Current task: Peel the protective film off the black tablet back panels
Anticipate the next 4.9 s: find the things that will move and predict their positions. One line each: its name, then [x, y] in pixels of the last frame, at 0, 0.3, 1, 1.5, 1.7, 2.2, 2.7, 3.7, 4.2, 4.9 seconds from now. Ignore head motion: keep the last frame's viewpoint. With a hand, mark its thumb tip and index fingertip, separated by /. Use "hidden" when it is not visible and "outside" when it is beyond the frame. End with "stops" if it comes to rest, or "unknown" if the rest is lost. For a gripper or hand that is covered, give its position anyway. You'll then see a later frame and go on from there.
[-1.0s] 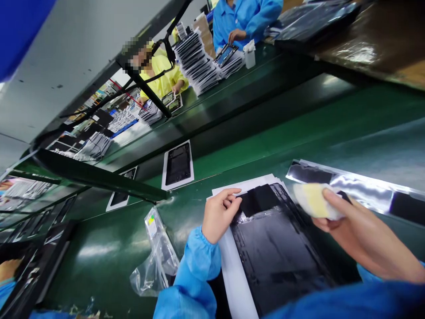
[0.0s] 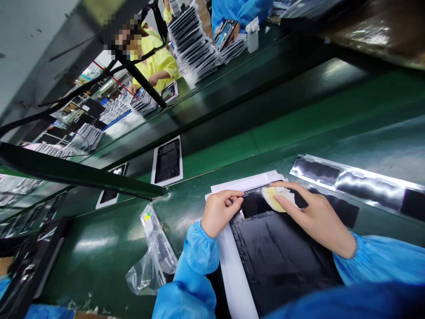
left hand: [239, 199]/[244, 196] [240, 199]/[244, 195] [239, 199]/[244, 195] [240, 199]/[244, 195] [240, 199]/[244, 196] [240, 199]/[244, 195] [239, 199]/[244, 195] [241, 200]/[244, 195] [241, 200]/[244, 195] [232, 216]/[242, 208]

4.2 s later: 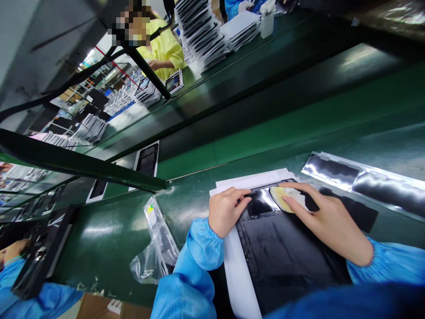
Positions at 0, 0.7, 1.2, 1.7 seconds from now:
yellow and white wiping pad: [286, 198] [286, 198] [291, 193] [307, 194]
glossy black film strip: [311, 204] [311, 204] [311, 202] [338, 203]
left hand: [247, 198]/[251, 193] [238, 214]/[249, 205] [235, 216]/[254, 208] [250, 204]/[259, 195]
right hand: [288, 200]/[281, 186] [289, 200]/[282, 186] [281, 197]/[277, 185] [312, 193]/[304, 181]

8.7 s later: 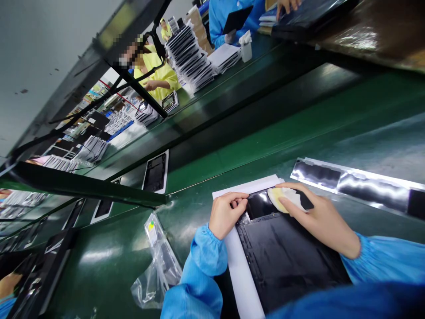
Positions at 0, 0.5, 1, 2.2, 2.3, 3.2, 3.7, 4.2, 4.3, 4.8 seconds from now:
yellow and white wiping pad: hidden hidden [283, 201] [281, 200] [281, 200] [281, 200] [280, 201] [283, 196] [277, 200] [325, 195]
glossy black film strip: [279, 203] [278, 203] [277, 203] [275, 204] [276, 204] [275, 204] [274, 206] [269, 204] [267, 204] hidden
left hand: [243, 201]/[249, 196] [243, 201]/[249, 197] [243, 201]/[249, 197] [244, 201]/[249, 197] [245, 201]/[249, 197] [246, 204]/[247, 197] [239, 219]/[252, 212] [236, 221]/[255, 217] [236, 221]/[255, 217] [268, 208]/[275, 200]

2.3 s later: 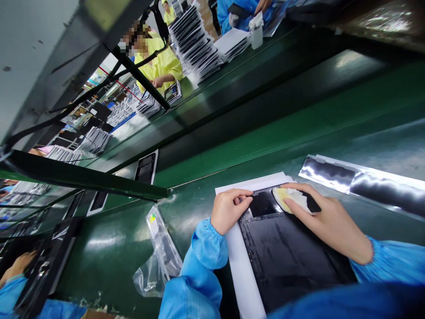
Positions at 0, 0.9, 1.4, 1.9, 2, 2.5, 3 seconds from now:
yellow and white wiping pad: [290, 199] [289, 200] [289, 201] [292, 195] [285, 199] [340, 196] [328, 218]
black tablet back panel on white sheet: [291, 254] [291, 254] [291, 254] [291, 254] [291, 254] [291, 254] [273, 245]
glossy black film strip: [282, 203] [282, 203] [280, 204] [276, 202] [273, 203] hidden hidden
left hand: [249, 199]/[253, 194] [250, 201]/[252, 194] [242, 216]/[256, 209] [239, 218]/[259, 215] [239, 218]/[259, 215] [273, 207]/[282, 199] [253, 183]/[253, 186]

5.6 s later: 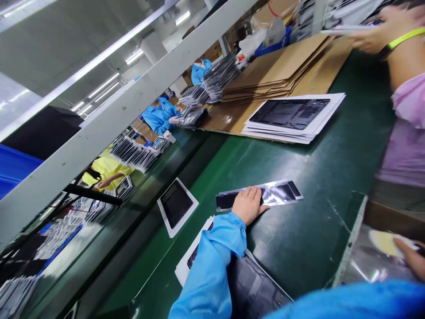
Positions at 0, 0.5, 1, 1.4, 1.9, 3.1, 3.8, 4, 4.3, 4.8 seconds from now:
yellow and white wiping pad: hidden [305, 197] [291, 194] [293, 198] [304, 194] [313, 200] [314, 202] [320, 202] [322, 202] [302, 203]
left hand: [269, 206]/[262, 191] [275, 208]/[263, 190] [273, 208]/[262, 189] [255, 200]/[254, 193] [264, 202]/[258, 205] [279, 214]/[274, 196] [270, 206]/[274, 192] [267, 202]/[270, 197] [266, 201]/[266, 204] [270, 207]/[268, 204]

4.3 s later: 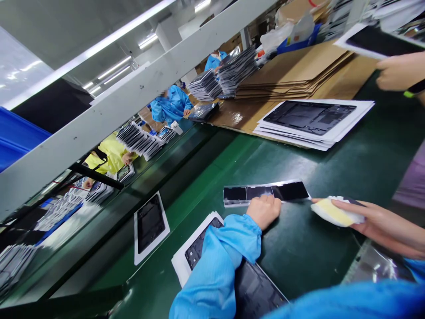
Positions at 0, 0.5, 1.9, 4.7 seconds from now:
yellow and white wiping pad: [336, 211] [314, 210] [312, 199] [218, 219]
glossy black film strip: [272, 194] [272, 198] [279, 201] [217, 225]
left hand: [272, 203]/[272, 206] [277, 209]/[275, 207] [266, 199]/[266, 206] [192, 245]/[195, 239]
right hand: [334, 202]/[320, 200] [315, 199]/[306, 199] [309, 190]/[300, 189] [215, 218]/[217, 214]

